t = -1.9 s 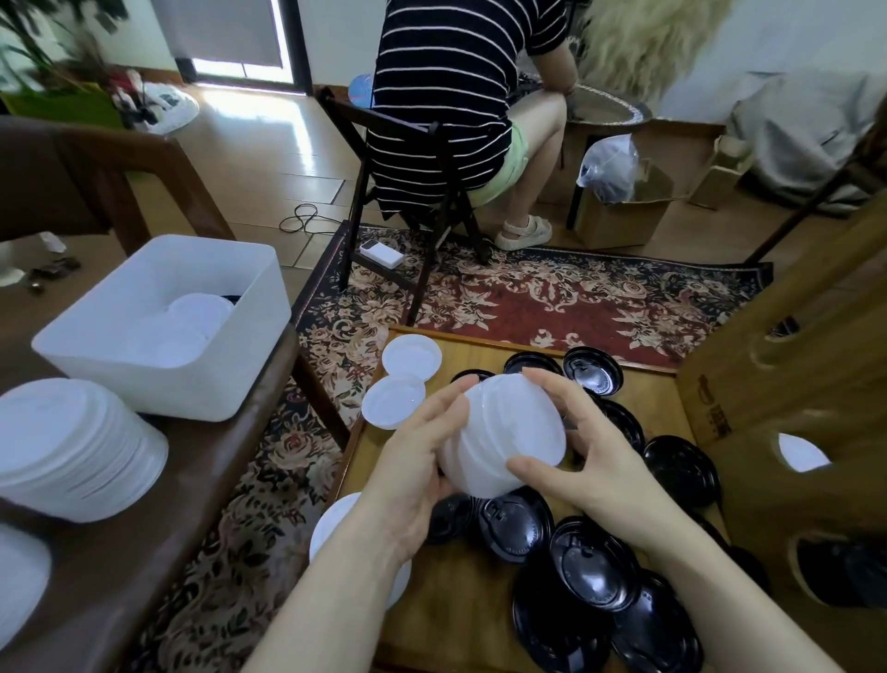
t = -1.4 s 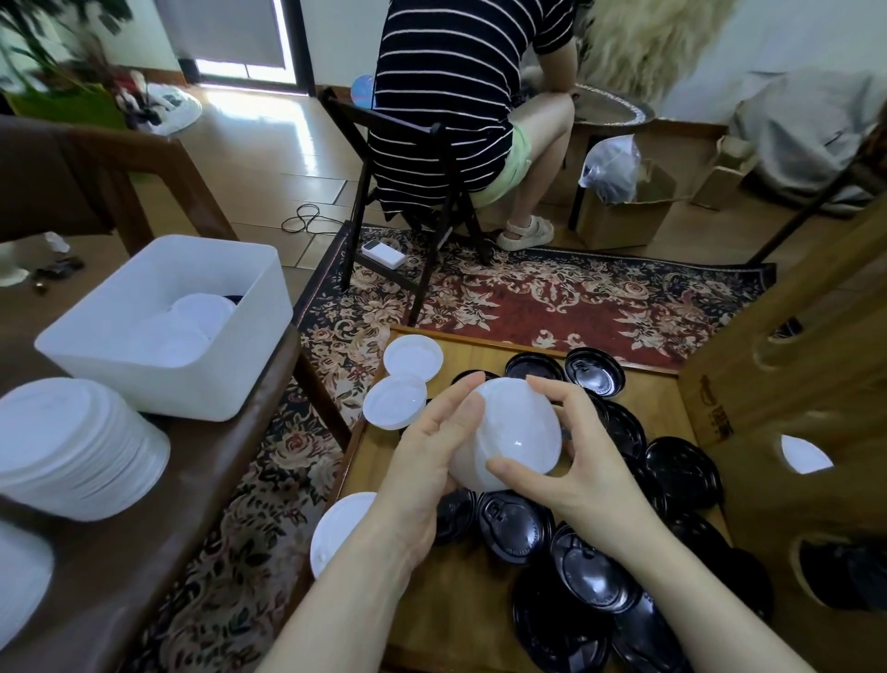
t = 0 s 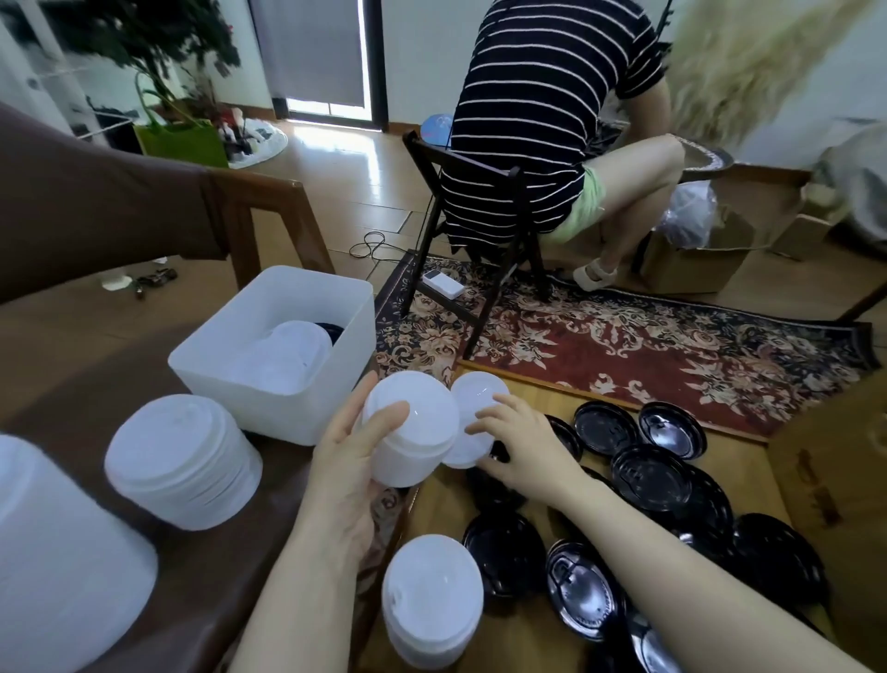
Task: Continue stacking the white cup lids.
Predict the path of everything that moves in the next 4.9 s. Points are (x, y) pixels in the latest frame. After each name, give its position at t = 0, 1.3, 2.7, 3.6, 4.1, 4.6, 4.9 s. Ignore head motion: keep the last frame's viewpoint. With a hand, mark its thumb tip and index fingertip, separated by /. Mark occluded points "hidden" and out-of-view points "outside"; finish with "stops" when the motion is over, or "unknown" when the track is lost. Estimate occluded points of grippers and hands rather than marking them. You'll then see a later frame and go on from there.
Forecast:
stack of white cup lids: (409, 430) (519, 465) (560, 491) (552, 487) (441, 461) (441, 445) (467, 454)
white cup lid: (468, 441) (579, 438) (592, 477) (574, 472) (450, 445) (448, 428) (475, 436)
white cup lid: (480, 394) (480, 394) (480, 394) (480, 394) (480, 394) (489, 400) (545, 387)
left hand: (407, 400)/(381, 363) (529, 432)/(509, 390) (533, 449)/(549, 426) (563, 461)/(544, 415) (454, 424)/(441, 401) (445, 409)/(435, 386) (469, 414)/(454, 388)
right hand: (476, 454)/(465, 425) (597, 486)/(571, 447) (576, 528)/(581, 421) (544, 520)/(573, 422) (508, 430)/(500, 399) (499, 411)/(494, 413) (563, 390)/(559, 399)

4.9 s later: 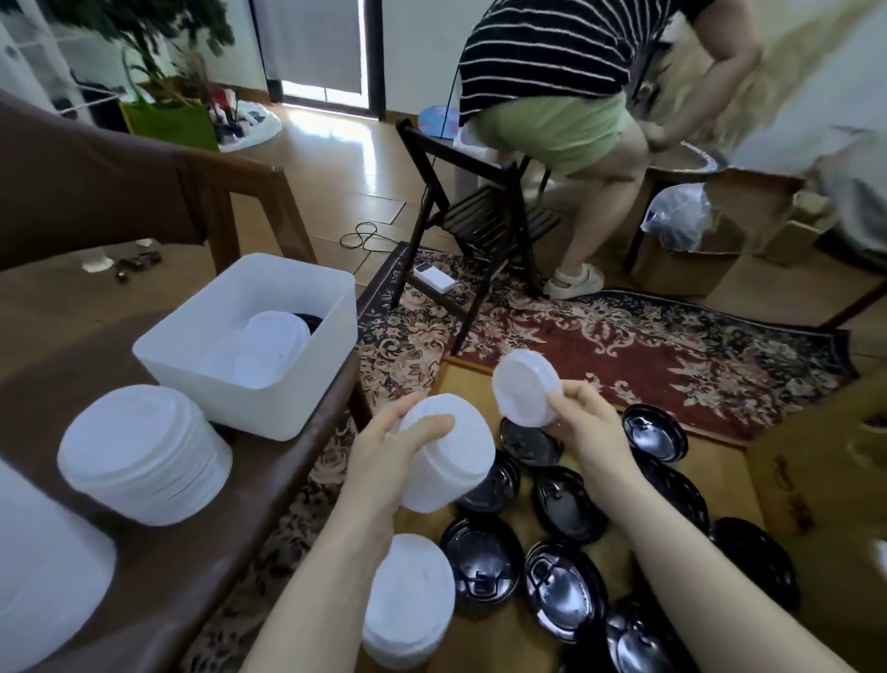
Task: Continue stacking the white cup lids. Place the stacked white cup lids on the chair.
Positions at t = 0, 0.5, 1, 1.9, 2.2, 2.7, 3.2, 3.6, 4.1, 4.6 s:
stack of white cup lids: (443, 454) (499, 494) (570, 525) (564, 546) (566, 549) (550, 496) (455, 542) (407, 548) (397, 561) (399, 567)
white cup lid: (452, 436) (498, 458) hidden hidden hidden hidden hidden hidden hidden hidden
white cup lid: (527, 387) (602, 488) (624, 529) (612, 555) (611, 557) (579, 486) (472, 546) (411, 545) (399, 554) (397, 549)
left hand: (447, 413)/(434, 386) (506, 445)/(490, 410) (555, 479)/(553, 446) (550, 472)/(563, 464) (565, 488)/(564, 462) (499, 422)/(538, 423) (406, 439)/(452, 449) (372, 470)/(403, 464) (375, 494)/(375, 474) (350, 497)/(368, 497)
right hand: (545, 390)/(541, 399) (636, 462)/(593, 436) (597, 523)/(596, 448) (573, 591)/(566, 475) (570, 592)/(567, 471) (589, 514)/(598, 427) (533, 550)/(499, 484) (464, 526)/(451, 489) (412, 587)/(439, 482) (401, 623)/(441, 499)

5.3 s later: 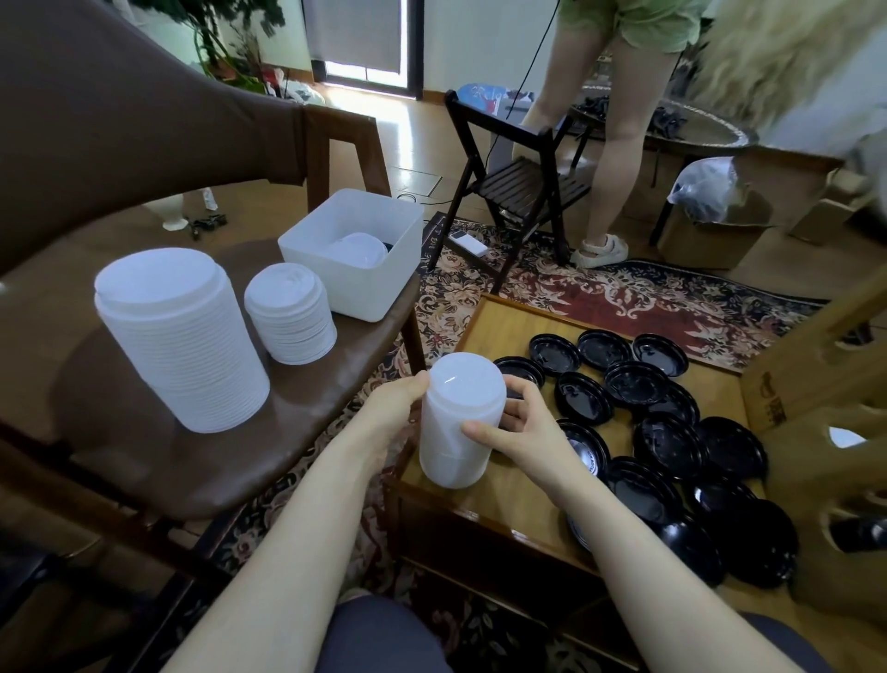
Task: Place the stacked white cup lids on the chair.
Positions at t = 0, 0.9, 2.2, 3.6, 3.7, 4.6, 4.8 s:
stack of white cup lids: (462, 405) (463, 398) (467, 375) stops
white cup lid: (466, 382) (465, 379) (473, 357) stops
small bunch of white cup lids: hidden hidden hidden (327, 237) (327, 243) (266, 176) (257, 183)
left hand: (426, 372)/(435, 381) (463, 384)/(451, 400) (515, 386)/(491, 333) (333, 264)/(323, 225) (332, 261)/(323, 225) (288, 199)/(276, 177) (277, 203)/(246, 182)
right hand: (461, 425)/(492, 377) (484, 400)/(484, 399) (582, 435)/(584, 398) (346, 262)/(334, 230) (349, 265)/(334, 236) (354, 221)/(360, 202) (351, 245)/(363, 218)

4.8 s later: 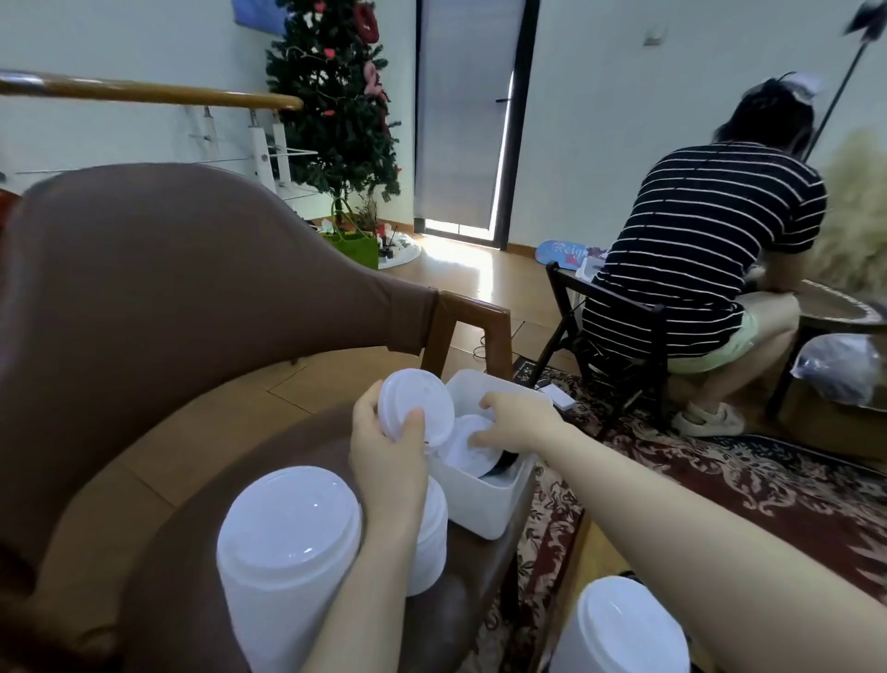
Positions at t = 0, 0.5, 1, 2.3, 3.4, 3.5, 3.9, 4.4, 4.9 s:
small bunch of white cup lids: (416, 408) (435, 411) (677, 588) outside outside outside outside (674, 643) (638, 638)
white cup lid: (470, 444) (508, 394) (834, 604) outside outside outside outside (684, 622) (646, 614)
left hand: (413, 401)/(384, 374) (424, 397)/(395, 364) (688, 572)/(624, 519) outside/(789, 636) outside/(784, 630) outside/(782, 651) outside/(782, 664) (615, 608)/(614, 573) outside/(609, 576)
right hand: (469, 433)/(481, 400) (528, 372)/(518, 349) outside/(874, 543) outside/(829, 659) outside outside outside outside/(681, 565) outside/(632, 551)

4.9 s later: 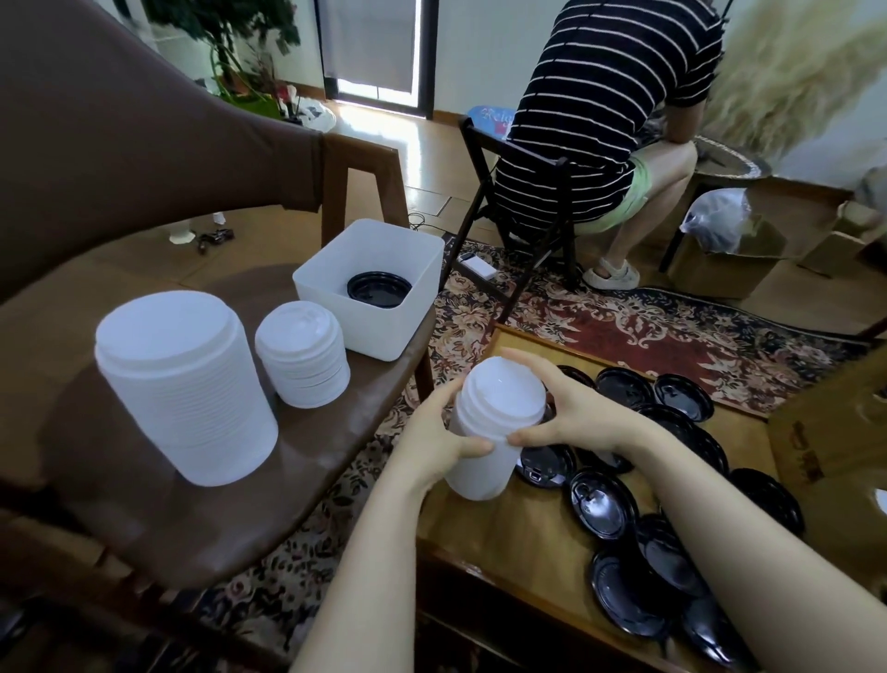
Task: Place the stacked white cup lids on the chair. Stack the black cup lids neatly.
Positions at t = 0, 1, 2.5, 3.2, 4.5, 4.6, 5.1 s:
left hand: (495, 445)/(480, 370) (496, 452)/(475, 383) (499, 444)/(485, 376) (500, 451)/(483, 383) (493, 376)/(468, 333) (540, 384)/(528, 335) (721, 511)/(716, 469)
right hand: (508, 438)/(499, 350) (496, 443)/(477, 362) (501, 422)/(506, 352) (487, 439)/(497, 368) (592, 426)/(586, 391) (643, 451)/(640, 408) (701, 603)/(692, 549)

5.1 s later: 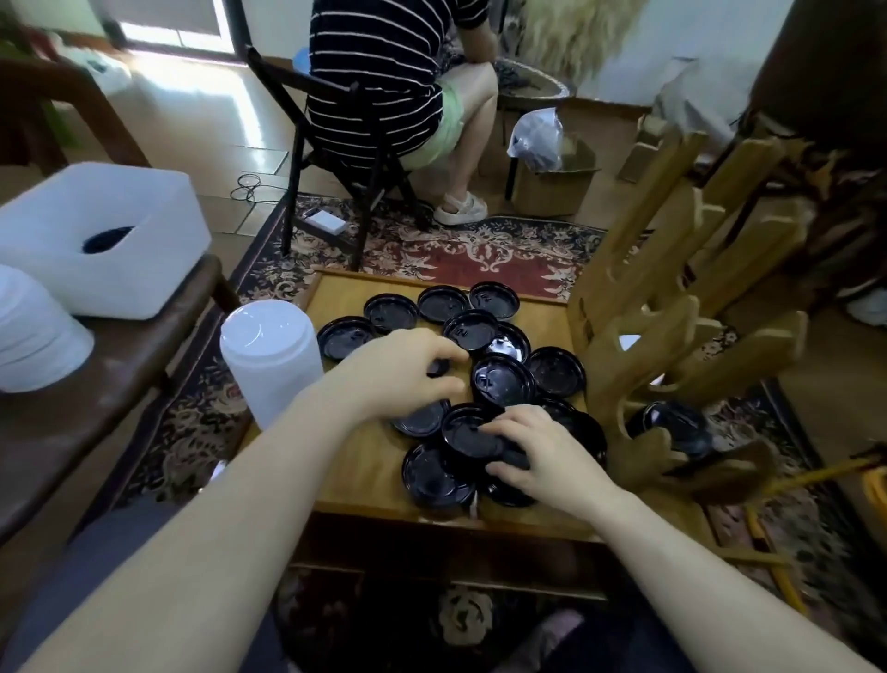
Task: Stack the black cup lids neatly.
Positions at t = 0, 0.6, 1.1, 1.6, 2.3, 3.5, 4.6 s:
black cup lid: (474, 432) (482, 390) (449, 401) (387, 378) (421, 393) (413, 407) (421, 400)
black cup lid: (437, 477) (437, 477) (437, 477) (433, 474) (464, 379) (413, 396) (421, 388)
black cup lid: (507, 482) (507, 482) (507, 482) (507, 482) (507, 482) (506, 472) (508, 376)
left hand: (465, 377)/(471, 343) (398, 418)/(400, 396) (430, 407)/(434, 395) (385, 371)/(385, 361) (421, 361)/(442, 355) (421, 400)/(414, 376) (422, 383)/(423, 370)
right hand: (484, 462)/(479, 421) (512, 398)/(504, 397) (484, 410)/(470, 412) (434, 516)/(428, 483) (493, 390)/(479, 386) (486, 505)/(491, 468) (540, 379)/(529, 369)

